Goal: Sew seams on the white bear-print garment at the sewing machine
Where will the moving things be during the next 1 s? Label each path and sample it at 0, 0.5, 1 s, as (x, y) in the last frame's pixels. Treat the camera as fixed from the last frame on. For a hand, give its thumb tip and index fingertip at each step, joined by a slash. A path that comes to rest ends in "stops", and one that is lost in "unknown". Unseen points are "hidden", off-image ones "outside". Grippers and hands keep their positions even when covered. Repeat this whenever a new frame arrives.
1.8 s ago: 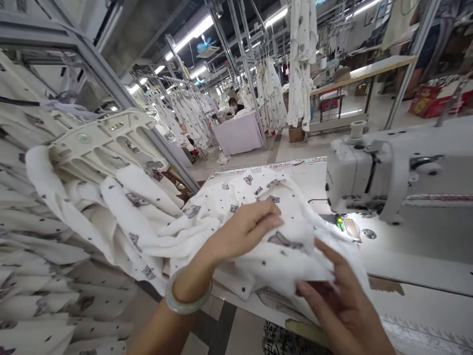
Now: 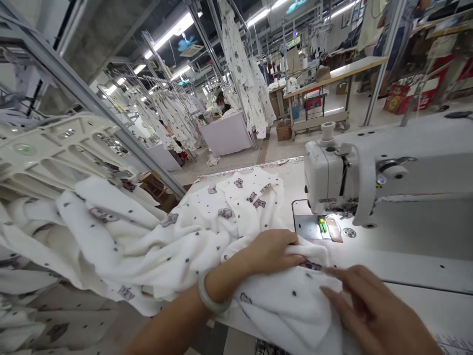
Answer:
left hand: (306, 263)/(294, 255) (317, 254)/(311, 246) (324, 269)/(310, 267)
right hand: (327, 290)/(319, 270) (335, 278)/(324, 266) (314, 277)/(316, 278)

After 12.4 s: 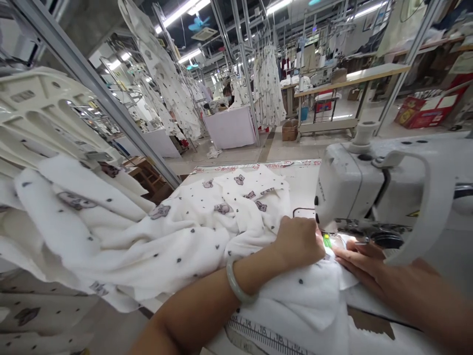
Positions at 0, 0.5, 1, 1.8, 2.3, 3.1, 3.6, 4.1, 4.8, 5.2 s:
white bear-print garment: (222, 240) (222, 238) (226, 243) (228, 239) (225, 234) (231, 238) (231, 234) (228, 232) stops
left hand: (318, 238)/(316, 241) (320, 246)/(316, 235) (314, 261)/(316, 267) (332, 295)/(333, 278) (326, 270)/(328, 258) (321, 281)/(326, 283) (328, 299)/(333, 301) (321, 276)/(323, 278) (330, 283)/(326, 285) (325, 282)/(330, 275)
right hand: (359, 257)/(338, 260) (361, 261)/(349, 263) (360, 326)/(348, 322) (357, 285)/(341, 278) (351, 273)/(343, 264) (361, 353)/(337, 341) (357, 297)/(337, 277) (358, 282)/(345, 273) (363, 310)/(342, 301) (354, 299)/(331, 279)

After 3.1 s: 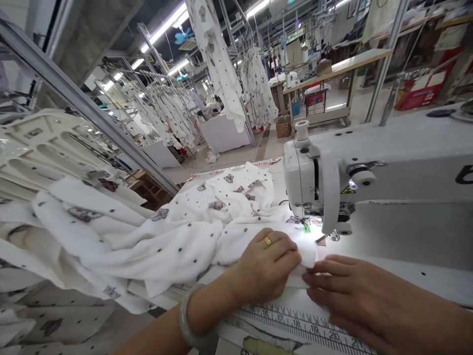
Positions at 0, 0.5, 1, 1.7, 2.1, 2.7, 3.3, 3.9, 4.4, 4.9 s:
white bear-print garment: (218, 232) (220, 229) (218, 228) (221, 228) (221, 226) (221, 224) (221, 221) (190, 241) (195, 246) (193, 258)
left hand: (294, 259)/(300, 261) (305, 275)/(311, 277) (302, 258)/(305, 259) (308, 262)/(306, 265) (305, 262)/(310, 256) (296, 244)/(307, 238) (291, 239)/(304, 231) (257, 261)/(261, 255) (267, 260)/(259, 255) (244, 302)/(245, 297)
right hand: (327, 313)/(310, 307) (327, 269)/(311, 256) (328, 257)/(320, 252) (332, 280)/(317, 275) (327, 273)/(309, 259) (326, 252)/(311, 250) (325, 253)/(317, 243) (331, 262)/(323, 254) (287, 252)/(258, 241) (268, 275)/(262, 277)

